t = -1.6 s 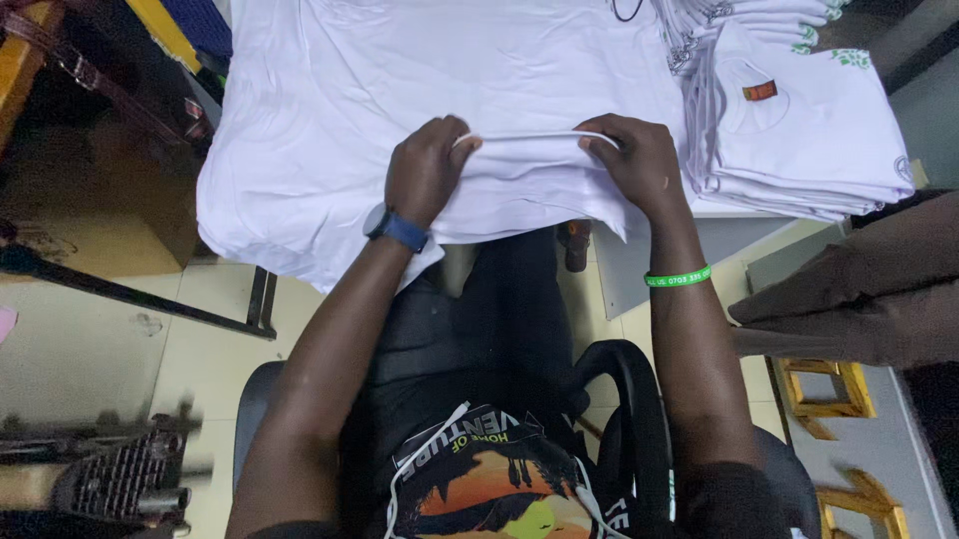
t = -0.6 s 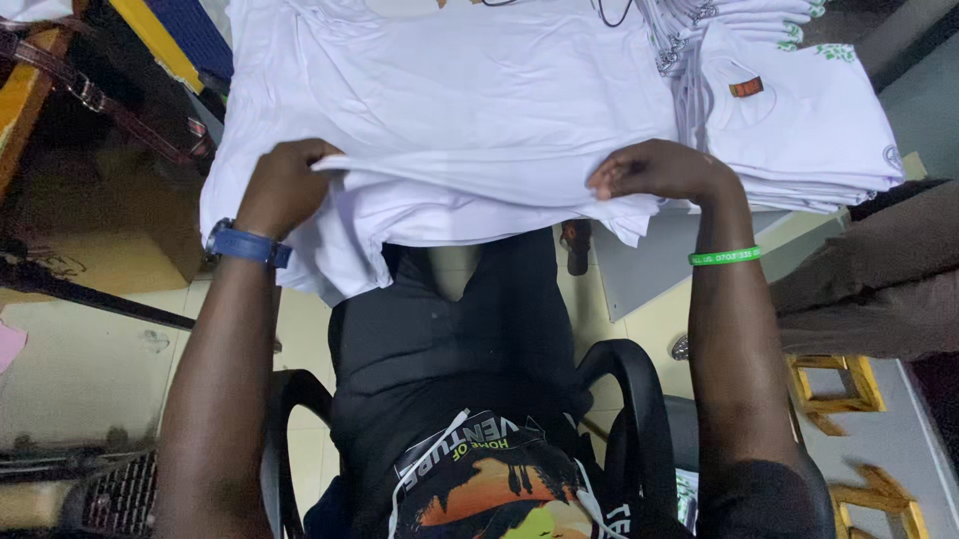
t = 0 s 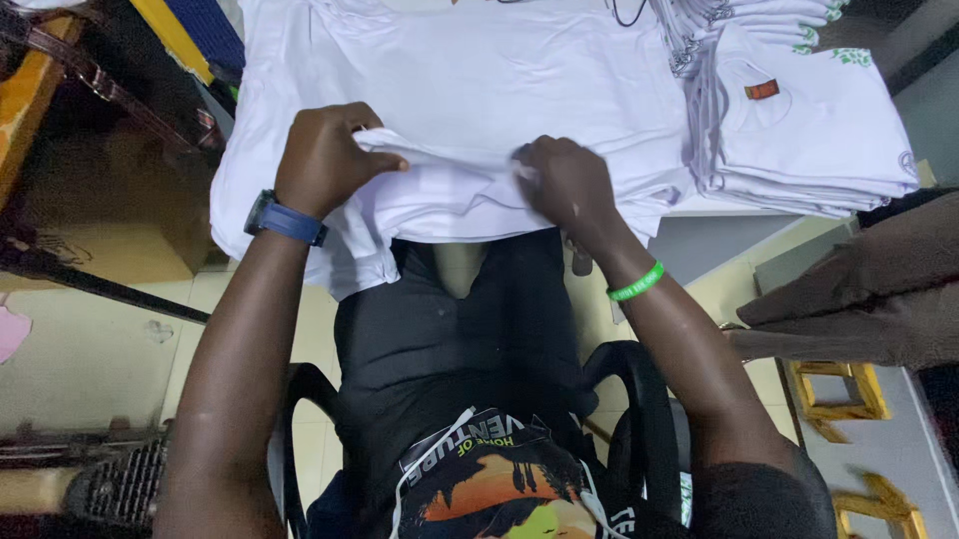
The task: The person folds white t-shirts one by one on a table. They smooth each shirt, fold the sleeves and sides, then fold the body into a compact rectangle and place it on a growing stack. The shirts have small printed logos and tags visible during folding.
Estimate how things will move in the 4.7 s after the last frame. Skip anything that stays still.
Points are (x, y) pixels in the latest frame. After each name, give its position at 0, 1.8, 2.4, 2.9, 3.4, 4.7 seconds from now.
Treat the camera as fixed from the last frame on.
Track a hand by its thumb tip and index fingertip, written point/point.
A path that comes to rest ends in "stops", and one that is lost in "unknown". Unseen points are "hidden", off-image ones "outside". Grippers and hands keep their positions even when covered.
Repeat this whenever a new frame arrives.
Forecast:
white t-shirt with green logo: (457, 102) (453, 47) (446, 47) outside (444, 69) outside
left hand: (403, 159)/(380, 131) outside/(144, 2) (224, 57)/(219, 56) outside (141, 81)/(162, 74) unknown
right hand: (516, 178)/(517, 159) (715, 47)/(714, 40) outside/(656, 11) outside (708, 138)/(731, 152) outside

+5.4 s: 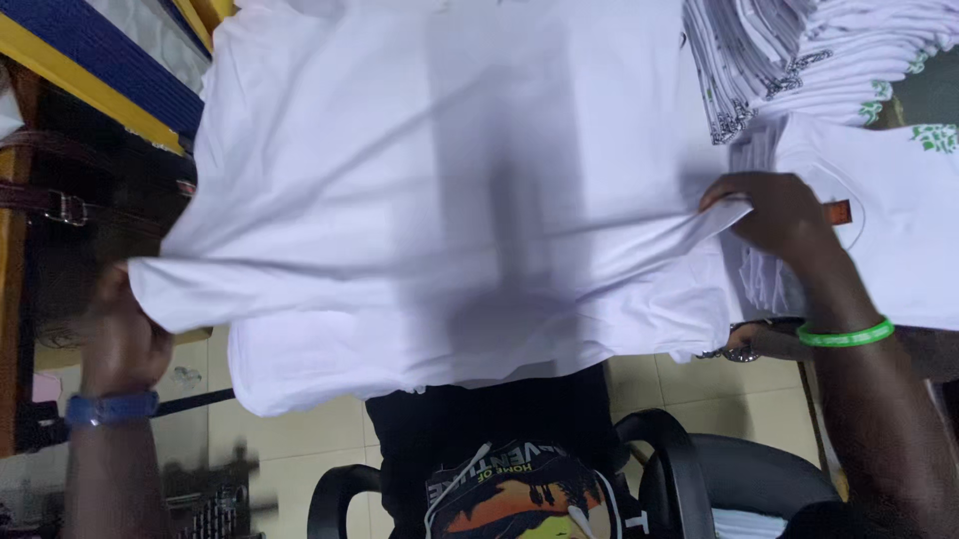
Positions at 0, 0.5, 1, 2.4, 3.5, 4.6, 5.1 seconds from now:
white t-shirt with green logo: (457, 157) (449, 199) (454, 214) (453, 185) (450, 180) (446, 182) (457, 194)
left hand: (158, 309)/(148, 269) (185, 342)/(177, 323) (198, 403)/(199, 368) (186, 285)/(188, 297) (221, 252)/(206, 254) (204, 290)/(215, 292) (211, 331)/(214, 329)
right hand: (739, 216)/(706, 206) (746, 264)/(722, 252) (738, 295)/(705, 279) (704, 236)/(725, 225) (703, 187)/(711, 187) (683, 197)/(709, 182) (445, 275)/(441, 254)

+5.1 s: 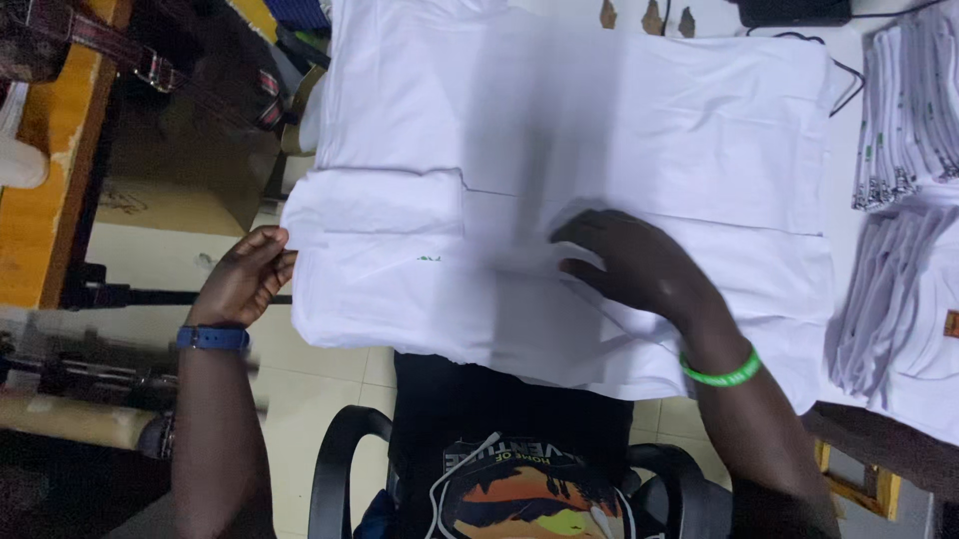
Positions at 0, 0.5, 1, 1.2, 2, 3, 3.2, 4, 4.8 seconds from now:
white t-shirt with green logo: (562, 172) (562, 177) (566, 178) (563, 175) (560, 170) (562, 164) (564, 165) (562, 155) (577, 147)
left hand: (279, 240)/(282, 239) (276, 217)/(286, 217) (267, 223)/(275, 212) (291, 227)/(294, 227) (277, 203)/(276, 188) (300, 222)/(296, 214) (299, 227)/(294, 226) (406, 198)/(402, 182) (530, 184)/(526, 174)
right hand: (557, 263)/(553, 238) (382, 224)/(382, 174) (380, 171)/(380, 161) (379, 166)/(373, 154) (383, 162)/(385, 154) (402, 174)/(405, 150) (409, 162)/(409, 148) (603, 223)/(606, 203) (752, 231)/(766, 217)

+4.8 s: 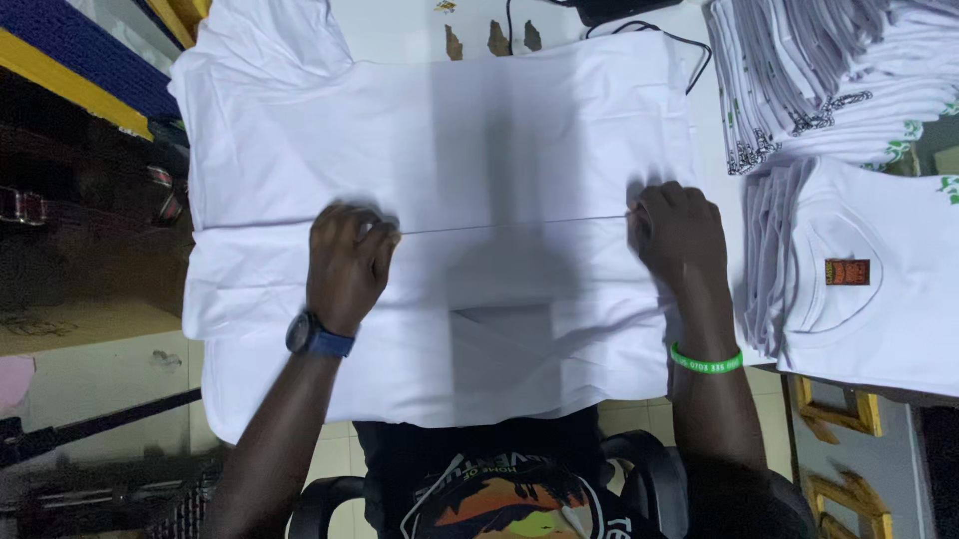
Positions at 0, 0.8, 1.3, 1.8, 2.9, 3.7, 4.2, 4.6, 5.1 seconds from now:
white t-shirt with green logo: (442, 187) (445, 195) (445, 195) (443, 194) (441, 195) (448, 195) (451, 193) (442, 202) (430, 204)
left hand: (401, 236)/(395, 227) (402, 315)/(419, 302) (343, 341)/(350, 333) (228, 315)/(214, 319) (226, 288)/(201, 263) (280, 245)/(271, 223) (214, 158)/(197, 132) (219, 71)/(200, 96) (189, 60)/(166, 58)
right hand: (633, 223)/(643, 207) (658, 298)/(651, 280) (604, 300)/(604, 269) (367, 300)/(357, 278) (340, 305)/(339, 301) (337, 242)/(350, 221) (552, 116)/(555, 103) (637, 56)/(659, 31) (644, 58)/(659, 28)

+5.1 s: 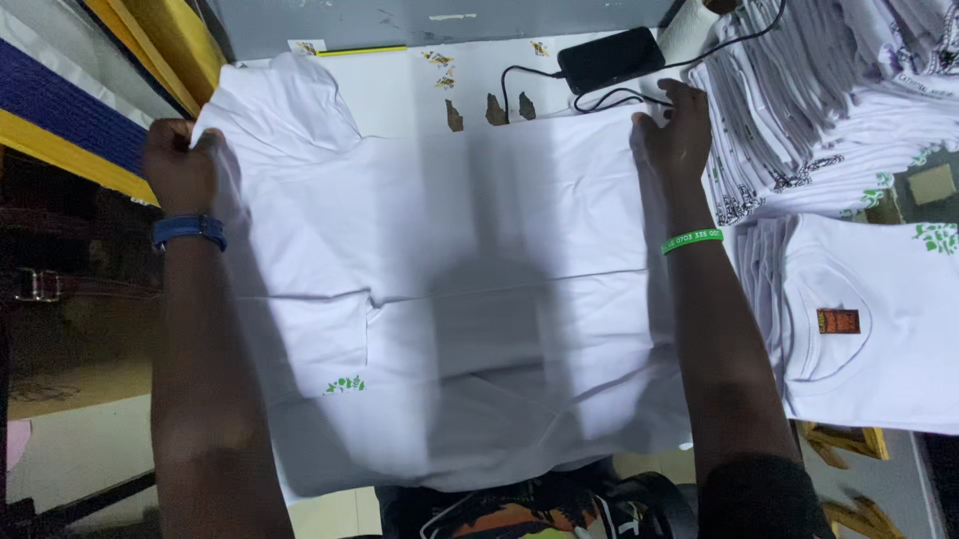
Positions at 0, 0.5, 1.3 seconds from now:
left hand: (213, 134)/(192, 135) (203, 180)/(192, 157) (215, 291)/(214, 276)
right hand: (640, 118)/(652, 91) (649, 108)/(646, 100) (670, 230)/(676, 211)

